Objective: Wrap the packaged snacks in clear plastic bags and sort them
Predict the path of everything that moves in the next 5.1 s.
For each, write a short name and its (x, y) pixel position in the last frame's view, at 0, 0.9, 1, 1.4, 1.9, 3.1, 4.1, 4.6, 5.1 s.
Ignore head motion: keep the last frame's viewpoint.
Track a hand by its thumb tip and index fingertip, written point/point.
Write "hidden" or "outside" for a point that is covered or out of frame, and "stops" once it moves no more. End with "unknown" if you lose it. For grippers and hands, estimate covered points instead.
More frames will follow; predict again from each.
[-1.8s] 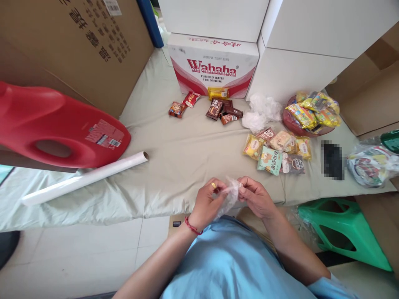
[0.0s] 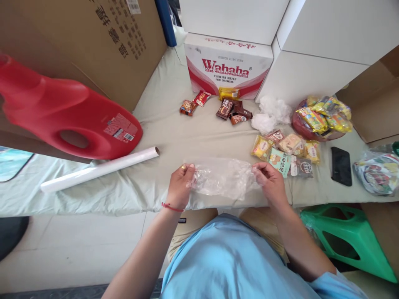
clear plastic wrap sheet: (222, 178) (211, 163) (211, 164) (213, 160) (224, 178) (217, 176) (220, 171) (219, 168) (223, 163)
left hand: (197, 164)/(195, 172) (228, 195)/(219, 183) (230, 187)/(218, 174) (228, 181)/(222, 185) (207, 175)/(196, 178) (185, 185)/(177, 191) unknown
right hand: (253, 168)/(253, 169) (243, 176)/(246, 178) (242, 178)/(244, 181) (237, 197)/(237, 176) (253, 171)/(251, 175) (241, 143)/(240, 149) (247, 144)/(246, 149) (236, 163)/(230, 151) (246, 209)/(238, 195)

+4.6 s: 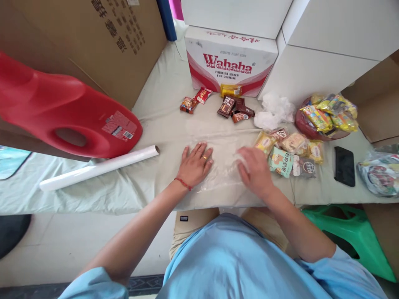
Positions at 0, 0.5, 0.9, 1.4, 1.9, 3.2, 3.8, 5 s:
clear plastic wrap sheet: (221, 169) (226, 163) (221, 170) (219, 168) (219, 168) (219, 168) (214, 169) (213, 166)
yellow snack packet: (231, 90) (231, 90) (231, 90) (229, 89) (239, 89) (215, 160) stops
left hand: (211, 161)/(213, 150) (214, 162)/(213, 147) (204, 166)/(203, 152) (198, 166)/(199, 152) (198, 166)/(199, 151) (198, 165)/(199, 151) (179, 172)/(188, 160) (188, 152)/(188, 152)
right hand: (238, 163)/(233, 151) (248, 210)/(240, 196) (230, 152)/(229, 141) (242, 100)/(243, 97) (248, 89)/(250, 92) (225, 171)/(220, 156) (245, 193)/(238, 192) (221, 161)/(220, 153)

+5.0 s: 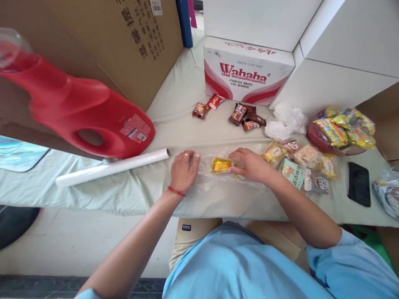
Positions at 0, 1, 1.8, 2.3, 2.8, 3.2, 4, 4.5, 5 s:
clear plastic wrap sheet: (221, 173) (225, 172) (230, 169) (230, 167) (223, 161) (224, 160) (222, 163) (227, 169) (231, 170)
yellow snack packet: (223, 166) (227, 169) (231, 169) (231, 169) (230, 168) (230, 170) (224, 169) (225, 168) (229, 169)
left hand: (197, 157)/(197, 157) (201, 163)/(199, 161) (198, 190)/(206, 182) (207, 193)/(210, 193) (192, 162)/(193, 165) (196, 174)/(202, 170) (217, 176)/(226, 169) (201, 150)/(202, 149) (208, 170)/(205, 167)
right hand: (230, 169)/(229, 160) (232, 170)/(226, 164) (253, 174)/(252, 175) (252, 168)/(252, 170) (248, 157)/(249, 158) (244, 142)/(242, 136) (227, 172)/(228, 174) (222, 179)/(220, 178) (228, 181)/(220, 177)

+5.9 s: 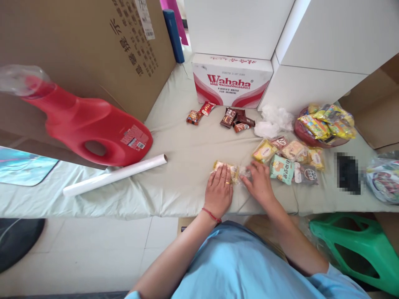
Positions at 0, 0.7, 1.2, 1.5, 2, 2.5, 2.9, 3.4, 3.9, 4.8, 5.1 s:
clear plastic wrap sheet: (229, 172) (219, 170) (217, 168) (227, 162) (247, 181) (263, 171) (257, 174) stops
yellow snack packet: (226, 170) (217, 169) (217, 168) (226, 162) (247, 181) (264, 171) (257, 174) stops
clear plastic wrap sheet: hidden hidden hidden hidden hidden (264, 129) (264, 128) (243, 143) (230, 190) (246, 192) (240, 189)
left hand: (231, 184)/(231, 167) (225, 191)/(231, 173) (210, 196)/(217, 201) (207, 195)/(214, 196) (250, 181)/(250, 177) (265, 173)/(258, 165) (256, 138)/(257, 137) (240, 144)/(240, 145) (223, 194)/(229, 192) (232, 196)/(231, 197) (226, 188)/(225, 189)
right hand: (244, 174)/(245, 170) (220, 160)/(220, 162) (211, 179)/(216, 165) (227, 166)/(225, 161) (257, 180)/(254, 174) unknown

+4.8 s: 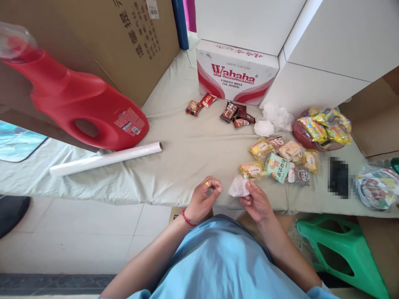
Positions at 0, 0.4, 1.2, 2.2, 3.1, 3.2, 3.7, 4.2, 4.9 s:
clear plastic wrap sheet: (239, 187) (233, 183) (227, 181) (225, 186) (230, 195) (227, 194) (221, 194) (232, 185) (222, 183)
left hand: (225, 190)/(224, 191) (220, 181)/(218, 182) (218, 181)/(211, 180) (209, 173)/(206, 180) (216, 174)/(216, 180) (219, 175)/(214, 185) (217, 174)/(215, 188) (196, 163)/(194, 176) (229, 188)/(222, 187)
right hand: (245, 184)/(245, 188) (246, 183)/(247, 188) (231, 187)/(232, 190) (243, 183)/(245, 184) (248, 186)/(248, 190) (246, 184)/(246, 186) (232, 185)/(224, 183) (263, 177)/(261, 176) (244, 169)/(243, 169)

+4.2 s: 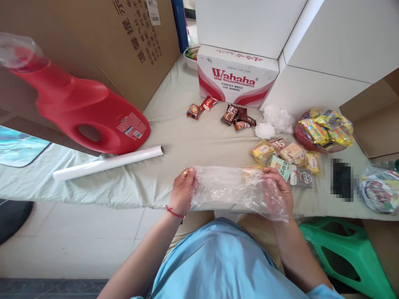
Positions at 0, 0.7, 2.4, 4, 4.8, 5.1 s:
clear plastic wrap sheet: (234, 189) (224, 186) (204, 164) (219, 156) (214, 162) (216, 158)
left hand: (197, 167)/(196, 180) (231, 192)/(224, 191) (184, 164)/(199, 168) (192, 150)/(191, 157) (183, 149)/(181, 154) (191, 153)/(179, 140)
right hand: (265, 180)/(263, 179) (246, 173)/(244, 172) (217, 169)/(220, 175) (255, 136)/(262, 135) (243, 156)/(247, 151) (245, 158)/(245, 153)

